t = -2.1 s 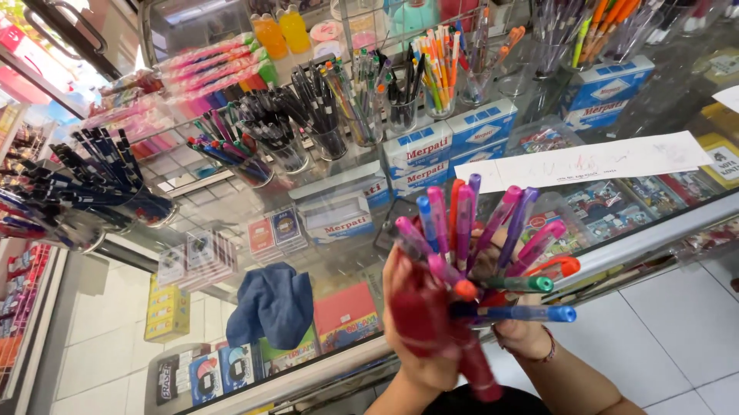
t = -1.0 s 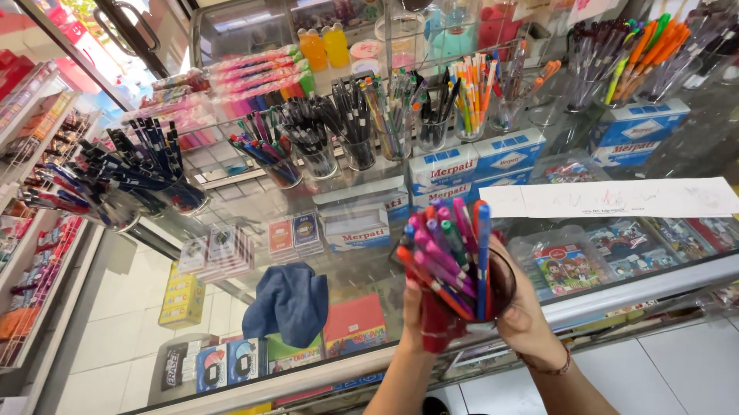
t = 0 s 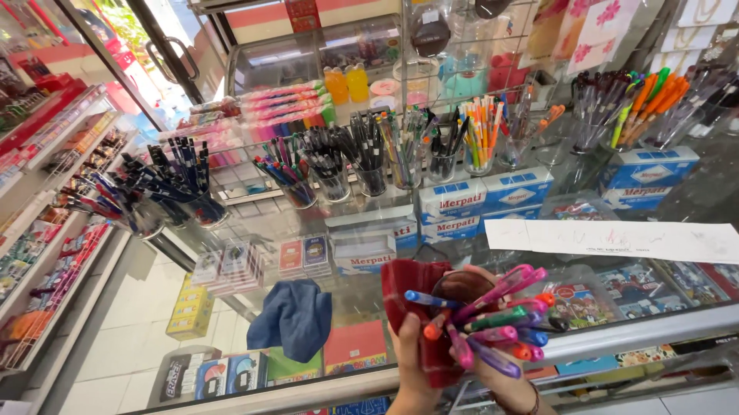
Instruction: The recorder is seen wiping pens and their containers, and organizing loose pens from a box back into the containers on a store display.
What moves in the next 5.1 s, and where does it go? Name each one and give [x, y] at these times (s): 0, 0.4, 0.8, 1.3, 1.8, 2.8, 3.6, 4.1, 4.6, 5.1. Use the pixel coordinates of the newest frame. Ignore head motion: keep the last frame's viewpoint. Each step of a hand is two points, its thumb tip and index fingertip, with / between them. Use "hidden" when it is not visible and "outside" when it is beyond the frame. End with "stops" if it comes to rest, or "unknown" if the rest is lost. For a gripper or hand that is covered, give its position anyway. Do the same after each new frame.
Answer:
clear cup of pink and purple pens: [476, 314] [488, 327] [525, 286] [419, 274] [265, 252] [251, 216] [249, 211] [225, 210] stops
red checked cloth: [418, 311] [421, 295] [414, 273] [369, 297] stops
clear cup of green, blue and multicolored pens: [289, 176] [289, 176] [289, 176] [289, 176] [289, 176] [289, 176] [289, 176] [289, 176] [266, 201] [267, 206]
clear cup of black pens: [328, 165] [328, 165] [328, 165] [328, 165] [328, 165] [328, 165] [328, 165] [328, 165] [315, 195] [319, 196]
left hand: [416, 326]/[418, 283] [421, 292]/[430, 299] [425, 288]/[391, 255] [409, 324]/[397, 269] [273, 292]/[260, 249] [209, 230]/[211, 223] [212, 233]/[204, 214] [256, 242]/[254, 229] [289, 213]/[286, 201] [287, 213]/[286, 203]
right hand: [444, 329]/[470, 268] [450, 350]/[483, 269] [481, 298]/[528, 242] [444, 281]/[419, 253] [280, 281]/[280, 253] [253, 232]/[267, 205] [257, 236]/[277, 203] [326, 230]/[326, 211] [332, 209]/[331, 189] [321, 213]/[333, 188]

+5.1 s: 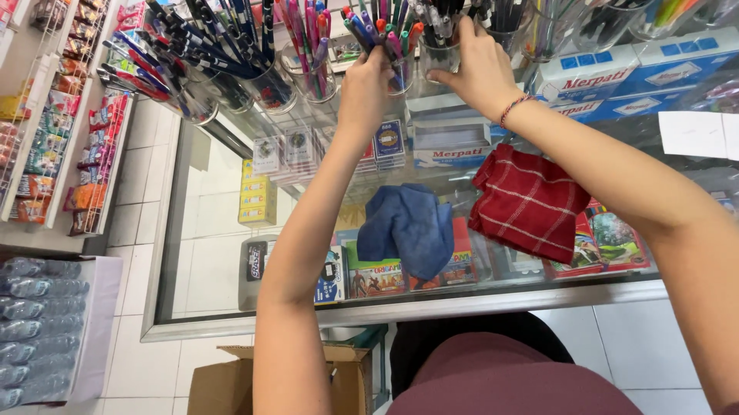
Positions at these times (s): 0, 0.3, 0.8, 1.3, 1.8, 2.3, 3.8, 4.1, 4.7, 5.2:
clear cup of green, blue and multicolored pens: [393, 55] [388, 67] [453, 100] [556, 80] [593, 88] hidden hidden hidden hidden hidden
clear cup of black pens: [441, 44] [445, 52] [530, 77] [639, 76] [654, 73] hidden hidden hidden hidden hidden
left hand: [386, 71]/[386, 56] [382, 90]/[379, 78] [438, 133]/[435, 119] [530, 113]/[532, 102] [559, 99]/[573, 84] [333, 333]/[323, 326] outside outside [382, 414]/[383, 414] [362, 411]/[357, 410]
right hand: [431, 74]/[458, 31] [437, 83]/[465, 50] [507, 131]/[541, 94] [604, 117]/[643, 91] [628, 107]/[660, 77] unknown

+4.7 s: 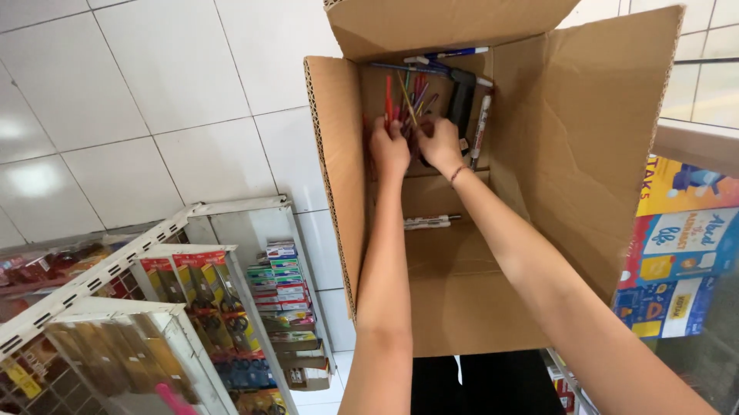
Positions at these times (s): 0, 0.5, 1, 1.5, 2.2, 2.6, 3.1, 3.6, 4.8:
bunch of orange, pink and purple pens: [401, 106] [419, 97] [436, 23] outside [461, 57] [462, 56] [466, 49] [485, 53] [458, 58]
left hand: [395, 120]/[393, 118] [406, 116]/[401, 102] [410, 120]/[397, 106] [417, 144]/[414, 135] [361, 120]/[335, 101] [364, 116]/[363, 118] [409, 124]/[418, 109] [388, 114]/[386, 99] [382, 112]/[373, 99]
right hand: [416, 129]/[419, 121] [424, 137]/[418, 150] [425, 112]/[424, 130] [442, 113]/[439, 104] [431, 118]/[430, 134] [436, 119]/[433, 134] [440, 114]/[433, 132] [449, 109]/[439, 119] [434, 119]/[424, 123]

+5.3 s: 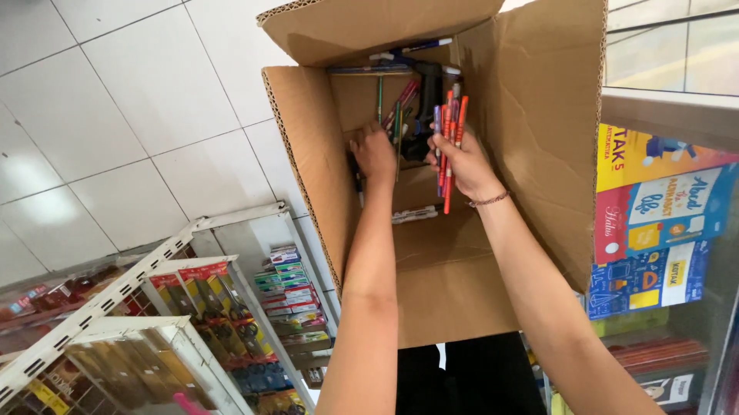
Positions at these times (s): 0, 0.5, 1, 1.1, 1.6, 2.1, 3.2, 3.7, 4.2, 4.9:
bunch of orange, pink and purple pens: [449, 148] [496, 120] [510, 335] [515, 349] [732, 408] hidden hidden hidden hidden hidden
left hand: [377, 132]/[373, 126] [387, 162]/[390, 153] [411, 333]/[434, 298] [410, 349]/[443, 303] [349, 48]/[349, 39] unknown
right hand: [436, 133]/[432, 129] [470, 118]/[470, 92] [483, 331]/[447, 288] [482, 365]/[451, 319] outside/[648, 358] unknown

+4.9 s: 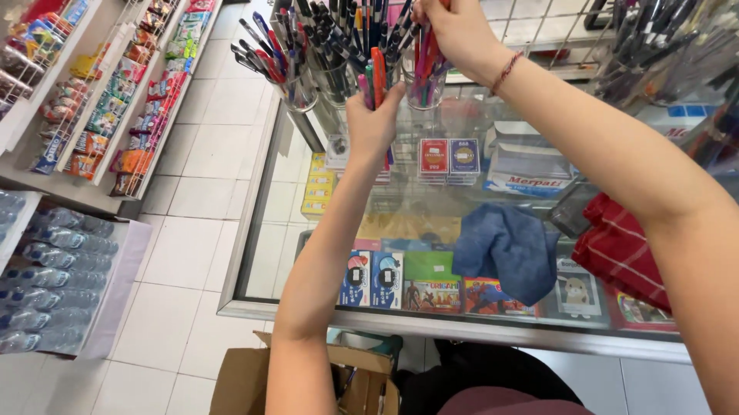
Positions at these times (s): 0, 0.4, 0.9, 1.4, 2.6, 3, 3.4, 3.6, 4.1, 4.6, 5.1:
bunch of orange, pink and purple pens: [376, 98] [376, 97] [349, 92] [331, 85] [429, 4] [426, 28] [429, 49] [430, 45] [425, 50] stops
left hand: [401, 83]/[389, 110] [398, 78]/[391, 103] [366, 68]/[363, 91] [347, 60]/[344, 90] unknown
right hand: outside/[418, 19] [397, 15]/[411, 15] [419, 38]/[430, 23] [420, 44]/[419, 35] [422, 21]/[419, 14] [443, 27]/outside [448, 6]/outside [452, 6]/[438, 14] [449, 3]/[429, 14] [448, 6]/[431, 2] outside

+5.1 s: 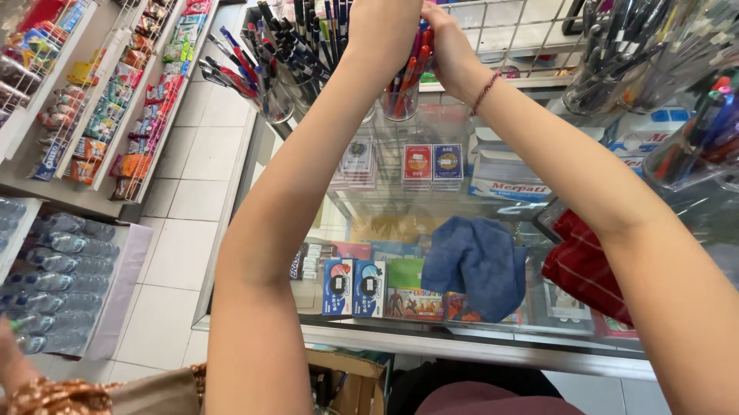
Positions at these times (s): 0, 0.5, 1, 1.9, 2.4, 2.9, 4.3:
bunch of orange, pink and purple pens: [413, 63] [410, 62] [400, 66] [409, 69] [407, 66] [394, 55] hidden
left hand: [404, 16]/[406, 12] [404, 42]/[400, 29] [396, 32]/[394, 23] [413, 40]/[407, 27] [414, 41]/[410, 31] unknown
right hand: [422, 6]/[405, 2] [417, 14]/[403, 24] [407, 30]/[407, 20] [409, 52]/[409, 40] [418, 35]/[425, 30] [413, 97]/[423, 28] [414, 153]/[415, 112]

